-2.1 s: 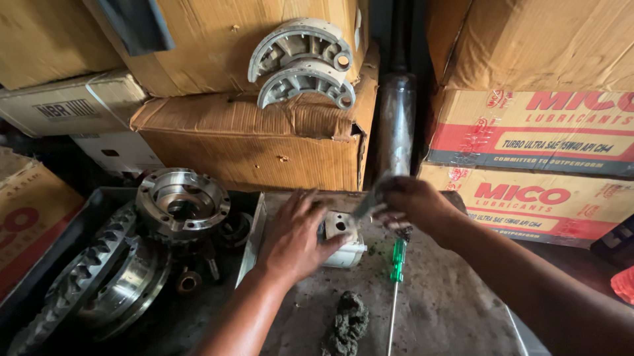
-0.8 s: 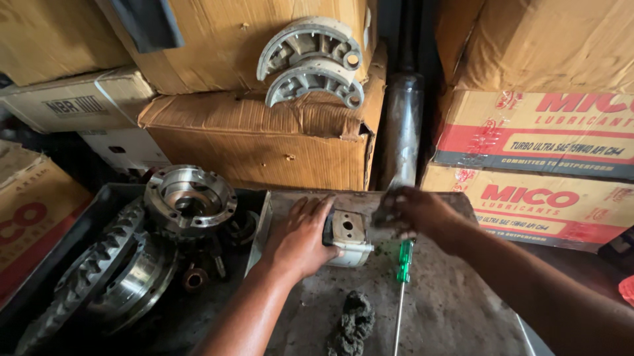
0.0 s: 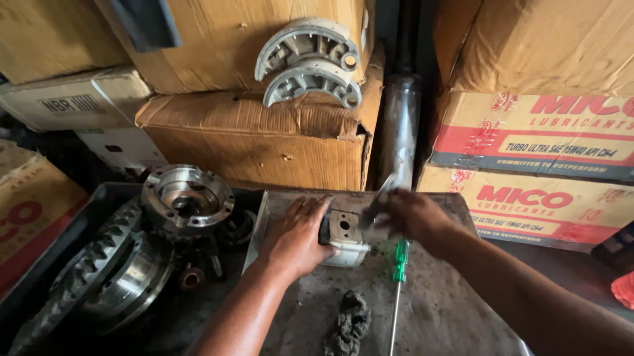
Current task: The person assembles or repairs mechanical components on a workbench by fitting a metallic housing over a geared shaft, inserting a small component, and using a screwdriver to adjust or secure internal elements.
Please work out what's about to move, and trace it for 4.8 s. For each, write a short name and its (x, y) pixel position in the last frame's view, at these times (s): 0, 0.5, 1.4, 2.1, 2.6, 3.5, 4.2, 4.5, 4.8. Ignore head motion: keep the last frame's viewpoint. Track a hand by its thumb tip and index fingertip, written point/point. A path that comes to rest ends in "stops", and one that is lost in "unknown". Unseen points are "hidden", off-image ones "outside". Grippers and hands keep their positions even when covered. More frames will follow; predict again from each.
flat metal scraper blade: (378, 203) (371, 202) (360, 222) (380, 207) (383, 209) (384, 209) (383, 215) (383, 210) (385, 226)
left hand: (337, 254)/(327, 196) (338, 253)/(327, 197) (338, 253)/(328, 193) (338, 253)/(328, 194) (327, 253)/(329, 195) (365, 269)/(338, 205) (348, 279)/(338, 207) (340, 280)/(333, 211) (348, 275)/(336, 212)
right hand: (389, 199)/(379, 204) (377, 204)/(370, 207) (362, 228)/(361, 221) (384, 205)/(378, 191) (388, 210)/(383, 210) (389, 201)/(391, 175) (390, 210)/(390, 198) (396, 204)/(392, 190) (395, 214)/(390, 204)

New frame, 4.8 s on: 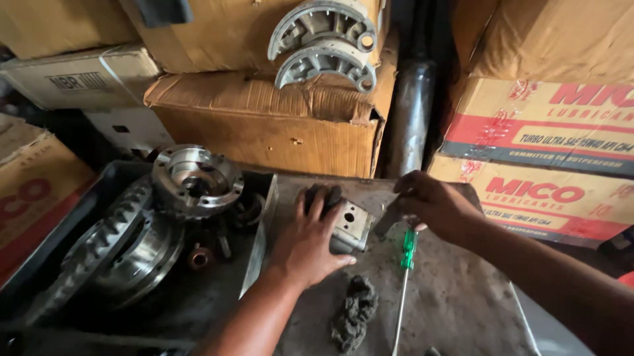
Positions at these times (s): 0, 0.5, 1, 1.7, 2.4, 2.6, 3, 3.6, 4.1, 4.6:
flat metal scraper blade: (389, 217) (387, 211) (389, 208) (389, 194) (383, 208) (385, 215) (395, 201) (384, 205) (387, 197) (390, 199)
right hand: (401, 206)/(396, 195) (402, 195)/(399, 184) (404, 198)/(400, 184) (409, 187)/(407, 176) (405, 189)/(402, 178) (403, 193)/(399, 185) (407, 185)/(402, 174) stops

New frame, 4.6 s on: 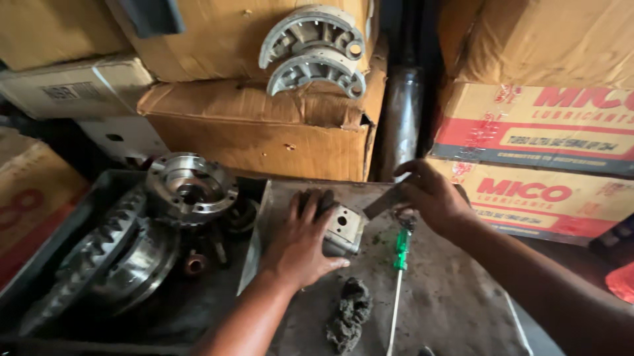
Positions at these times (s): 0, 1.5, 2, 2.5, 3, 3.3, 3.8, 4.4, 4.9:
flat metal scraper blade: (385, 202) (388, 214) (367, 218) (365, 239) (361, 200) (351, 206) (357, 219) (349, 211) (356, 233)
left hand: (345, 265)/(333, 205) (347, 265)/(336, 203) (341, 253)/(322, 184) (336, 247)/(311, 199) (349, 249)/(318, 195) (339, 254)/(317, 194) (343, 253)/(310, 197) (341, 257)/(316, 195) (338, 255)/(314, 197)
right hand: (401, 191)/(394, 181) (396, 199)/(394, 157) (386, 215)/(384, 206) (376, 245)/(380, 241) (370, 207)/(362, 189) (357, 210)/(348, 197) (367, 224)/(351, 215) (362, 225)/(348, 208) (357, 232)/(342, 225)

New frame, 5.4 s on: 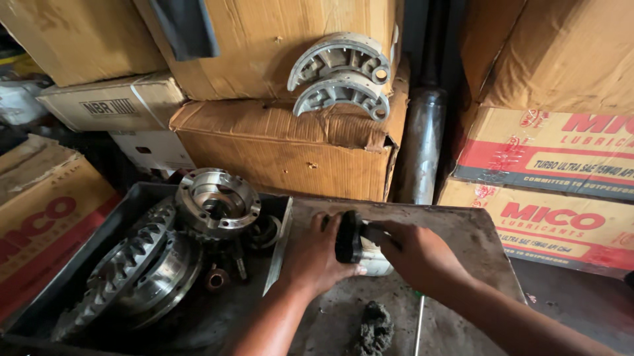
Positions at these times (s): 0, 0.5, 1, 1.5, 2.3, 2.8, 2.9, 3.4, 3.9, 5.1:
flat metal scraper blade: (374, 231) (374, 242) (377, 247) (413, 219) (368, 226) (375, 211) (387, 200) (378, 231) stops
dark greasy rag: (374, 329) (374, 329) (374, 329) (382, 330) (344, 224) (347, 214) (313, 201) hidden hidden hidden
left hand: (360, 274)/(337, 213) (364, 275)/(338, 215) (362, 274)/(338, 213) (374, 347)/(367, 323) (353, 221)/(344, 220) (352, 206)/(353, 212) (319, 193)/(323, 195) (326, 207)/(306, 228) (336, 229)/(318, 222) (362, 275)/(336, 204)
right hand: (386, 239)/(380, 226) (386, 250)/(378, 240) (386, 249)/(380, 245) (415, 220)/(411, 214) (373, 229)/(364, 224) (394, 215)/(381, 212) (409, 205)/(396, 200) (387, 244)/(379, 240) (381, 241)/(380, 238) (380, 237)/(378, 237)

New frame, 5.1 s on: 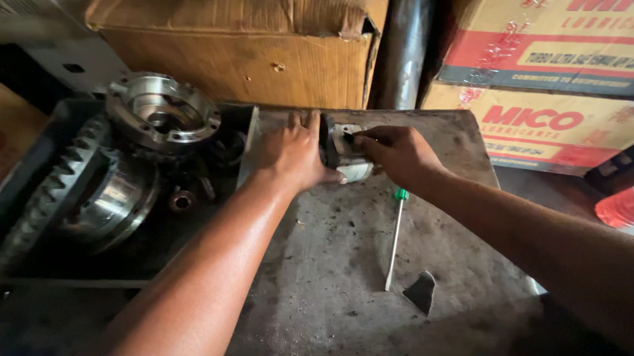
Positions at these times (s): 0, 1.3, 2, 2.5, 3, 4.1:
metal gear pump: (346, 155) (326, 147) stops
flat metal scraper blade: (355, 138) (356, 135) (361, 139) (365, 147) (365, 154) (358, 155)
left hand: (337, 184)/(307, 108) (324, 168)/(291, 98) (319, 169)/(291, 102) (324, 171)/(296, 103) stops
right hand: (357, 141)/(355, 143) (354, 140)/(351, 137) (357, 147)/(356, 144) (361, 150)/(362, 148) (370, 158)/(366, 156) (366, 159)/(365, 159)

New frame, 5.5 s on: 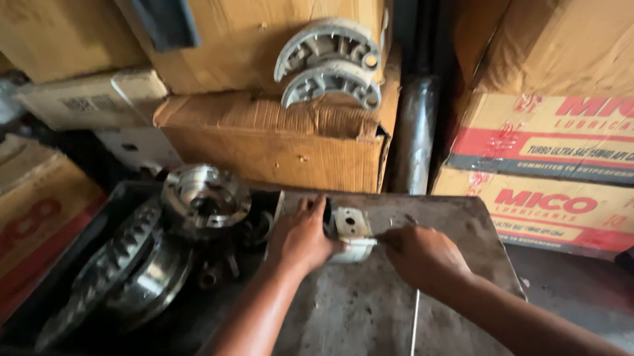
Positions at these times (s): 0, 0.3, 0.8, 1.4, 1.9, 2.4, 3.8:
flat metal scraper blade: (381, 238) (382, 231) (384, 225) (387, 222) (381, 219) (372, 203) (381, 213)
right hand: (383, 239)/(382, 236) (384, 233)/(383, 231) (379, 228)/(377, 225) (380, 226)/(380, 220) (377, 221)/(377, 217) (371, 213)/(368, 206) (376, 218)/(379, 213)

